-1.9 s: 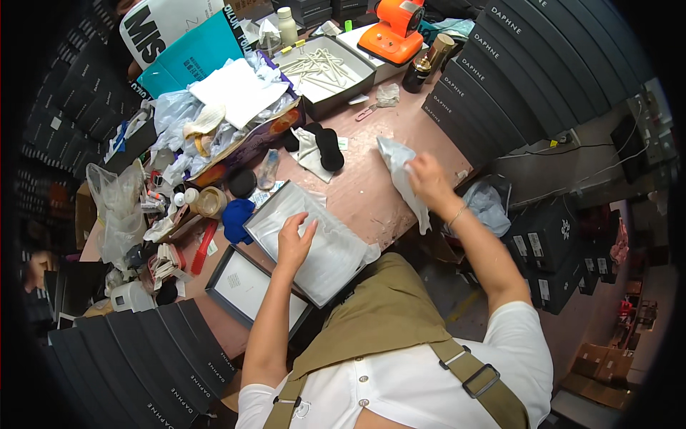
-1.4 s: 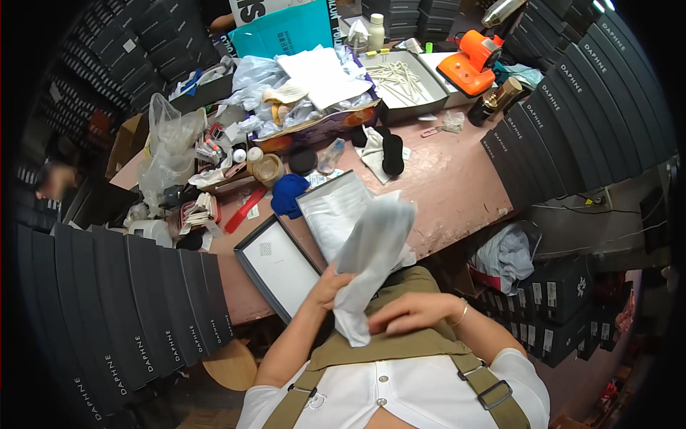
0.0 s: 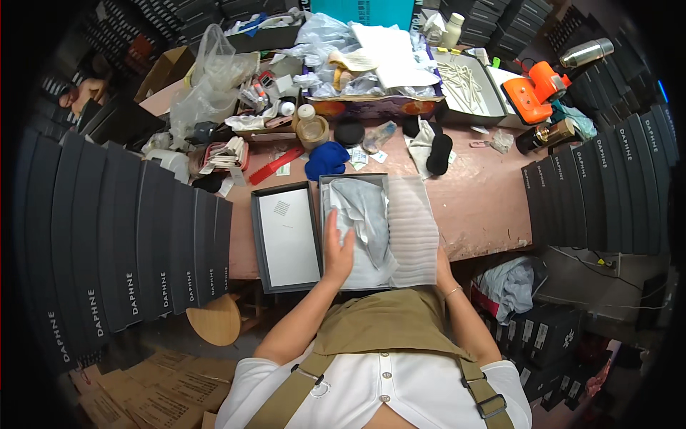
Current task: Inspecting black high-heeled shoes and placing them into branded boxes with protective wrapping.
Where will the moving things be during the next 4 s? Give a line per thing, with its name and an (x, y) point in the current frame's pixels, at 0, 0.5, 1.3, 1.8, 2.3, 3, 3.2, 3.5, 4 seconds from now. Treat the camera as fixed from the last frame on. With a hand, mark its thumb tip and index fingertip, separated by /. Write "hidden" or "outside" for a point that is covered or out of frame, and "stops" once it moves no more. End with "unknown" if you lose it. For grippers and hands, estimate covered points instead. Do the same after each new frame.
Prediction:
gray shoebox base: (356, 233) (356, 233) (348, 231) (337, 236) (668, 179) hidden hidden hidden hidden
gray Daphne shoebox lid: (287, 237) (283, 234) (350, 224) (340, 231) hidden hidden hidden hidden hidden
white foam wrapping sheet: (412, 231) (357, 223) hidden hidden hidden hidden hidden hidden hidden
left hand: (351, 229)/(335, 211) (316, 257)/(311, 248) (318, 241)/(314, 234) (309, 256)/(320, 250) (598, 113)/(596, 88) unknown
right hand: (421, 247)/(426, 233) (348, 262)/(350, 227) (371, 220)/(376, 223) (363, 241)/(375, 218) unknown

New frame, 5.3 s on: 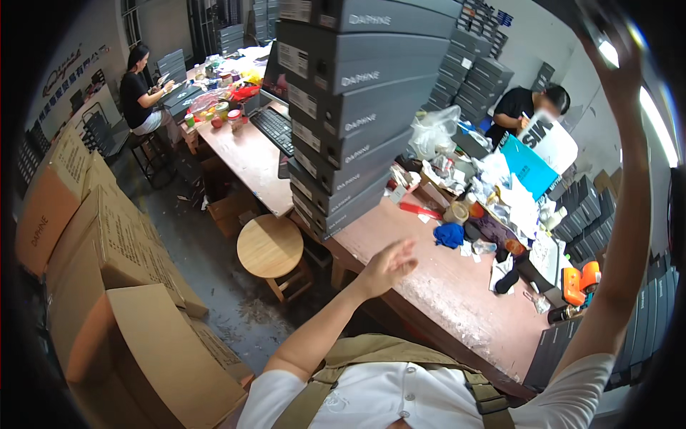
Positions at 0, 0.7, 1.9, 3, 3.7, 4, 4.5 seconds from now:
gray shoebox base: hidden (440, 298) (455, 285) (445, 302) (446, 281) stops
gray Daphne shoebox lid: hidden (444, 292) (403, 244) stops
white foam wrapping sheet: hidden hidden (416, 266) (453, 251) (503, 215) stops
white shoe dust bag: hidden hidden (451, 286) (440, 310) (438, 280) (452, 264) (426, 266)
left hand: (416, 262)/(413, 237) (421, 277)/(417, 287) (390, 248)/(392, 230) (436, 276)/(429, 276) (442, 261)/(434, 258) (419, 243)/(427, 250) (414, 238)/(418, 245)
right hand: (601, 88)/(617, 64) (449, 328)/(452, 325) (450, 296)/(455, 290) (454, 331)/(454, 323) (437, 302)/(445, 288) (430, 277)/(435, 263) (456, 282)/(454, 274)

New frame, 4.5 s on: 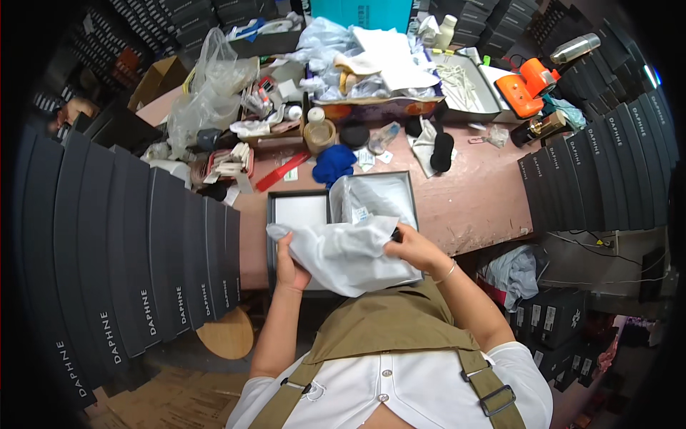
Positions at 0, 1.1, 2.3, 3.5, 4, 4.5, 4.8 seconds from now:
white foam wrapping sheet: (372, 197) (372, 197) (368, 227) (426, 204) stops
black high-heeled shoe: (396, 235) (322, 230) (293, 247) stops
white shoe dust bag: (338, 255) (301, 222) stops
black high-heeled shoe: hidden hidden hidden hidden (416, 228) (426, 191) (373, 220)
white shoe dust bag: hidden hidden hidden (343, 215) (357, 256) (398, 222) (402, 217)
white shoe support stick: hidden (346, 244) (415, 169) (440, 218) (423, 217) (482, 215) (415, 230)
white shoe support stick: hidden hidden hidden hidden hidden (439, 194) (387, 234)
white tissue stuffing wad: hidden hidden hidden hidden hidden (414, 163) (399, 191)
left hand: (297, 242)/(312, 230) (320, 233)/(320, 225) (438, 274)/(436, 251) (361, 233)/(387, 227) (334, 254)/(336, 257) (397, 253)/(402, 243) (349, 204)/(368, 204)
right hand: (385, 249)/(377, 231) (361, 266)/(362, 265) (419, 195)/(415, 185) (421, 237)/(416, 230) (410, 233)/(407, 224) (454, 215)/(457, 208) (407, 255)/(407, 242)

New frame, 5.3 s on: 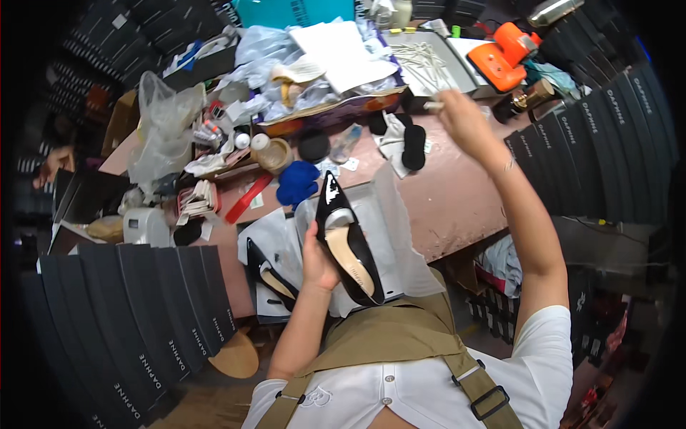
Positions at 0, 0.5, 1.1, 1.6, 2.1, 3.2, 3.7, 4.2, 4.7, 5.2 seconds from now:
black high-heeled shoe: (347, 245) (356, 272) (328, 273) (346, 293) (330, 287) (325, 307) (333, 306) (325, 297) (338, 305) (335, 311)
white tissue stuffing wad: (340, 219) (326, 246) (360, 227) (323, 233) stops
white cardboard toe insert: hidden hidden (317, 257) (336, 262) (345, 273) hidden hidden hidden hidden hidden
left hand: (305, 221)/(345, 217) (322, 258)/(345, 247) (296, 263)/(324, 255) (311, 276)/(339, 268) (303, 277)/(328, 268) (301, 269)/(312, 261) (298, 301)/(290, 271) (292, 261)/(302, 247) (296, 262)/(305, 255) (296, 265)/(313, 258)
right hand: (433, 115)/(434, 100) (338, 254)/(339, 246) (364, 239)/(366, 236) (338, 276)/(339, 273) (357, 282)/(361, 279) (325, 324)/(323, 310) (329, 284)/(307, 255) (338, 317)/(324, 287) (316, 286)/(327, 281) (327, 315)/(321, 306)

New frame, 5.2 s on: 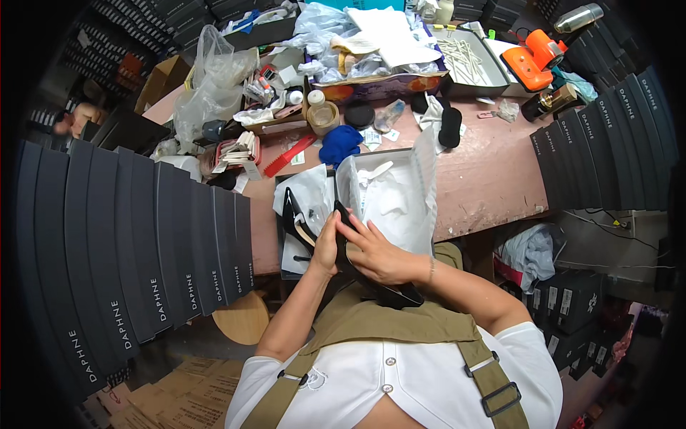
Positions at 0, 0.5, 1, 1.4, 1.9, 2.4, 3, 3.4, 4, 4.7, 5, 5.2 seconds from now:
black high-heeled shoe: (368, 264) (367, 258) (378, 243) (356, 230) (363, 240) (361, 236) (376, 254) (362, 244) (376, 237) (387, 235) stops
white tissue stuffing wad: (374, 174) (374, 174) (374, 174) (374, 174) (374, 174) (374, 174) (374, 174) (357, 171) (372, 203) (389, 200) (387, 196) (391, 186)
white cardboard toe insert: hidden hidden hidden (372, 193) (361, 229) (356, 221) (360, 225) (358, 226) hidden hidden hidden hidden
left hand: (335, 213)/(352, 210) (335, 211)/(350, 208) (352, 234)/(385, 230) (325, 219)/(360, 211) (361, 243)/(357, 230) (356, 227)/(356, 222) (362, 245)/(357, 232) (348, 231)/(351, 228) (360, 223)/(358, 215) (375, 214)/(368, 196) (371, 194)/(379, 186) (364, 193)/(376, 190)
right hand: (360, 266)/(354, 256) (371, 254)/(372, 251) (394, 171)/(387, 163) (389, 189)/(388, 186) (392, 197)/(394, 198) (398, 201)/(397, 198) (364, 224)/(349, 191) (365, 184)/(364, 166) (374, 231)/(376, 219) (385, 217)/(387, 170) (447, 127)/(447, 116) (439, 103)/(442, 100)

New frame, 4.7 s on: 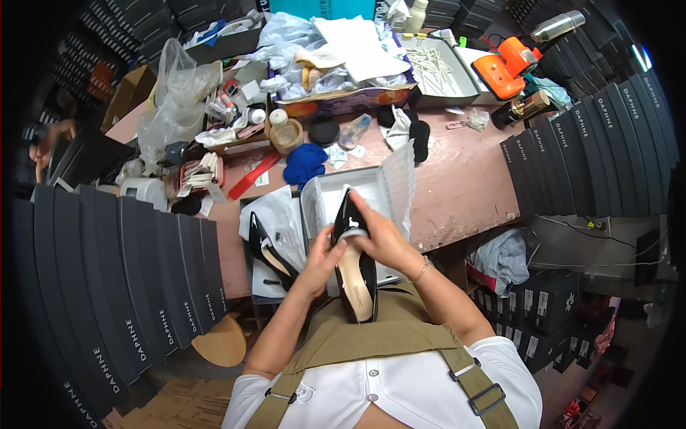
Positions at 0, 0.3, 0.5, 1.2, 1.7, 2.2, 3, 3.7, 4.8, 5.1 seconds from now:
black high-heeled shoe: (355, 260) (353, 262) (356, 257) (347, 258) (344, 275) (353, 279) (351, 278) (355, 275) (348, 277) (336, 266)
white tissue stuffing wad: (353, 234) (350, 235) (354, 228) (335, 232) (327, 255) (339, 261) (341, 258) (348, 252) hidden hidden
white wiping cloth: (398, 129) (398, 129) (398, 131) (392, 83) (338, 236) (342, 248) (344, 236) (347, 196) (373, 289) (413, 256)
left hand: (341, 239)/(333, 220) (336, 220)/(344, 210) (329, 218)/(342, 213) (316, 221)/(332, 213) (312, 234)/(331, 226) (324, 236)/(338, 228) (323, 235)/(336, 228) (316, 227)/(346, 223) (321, 250)/(347, 240) (337, 255)/(344, 239)
right hand: (352, 242)/(351, 195) (413, 146)/(413, 134) (405, 117)/(408, 113) (408, 70)/(408, 72) (349, 246)/(340, 234) (353, 254)/(351, 246) (347, 244)/(347, 237) (353, 206)/(353, 202) (372, 277)/(368, 275) (426, 230)/(422, 229)

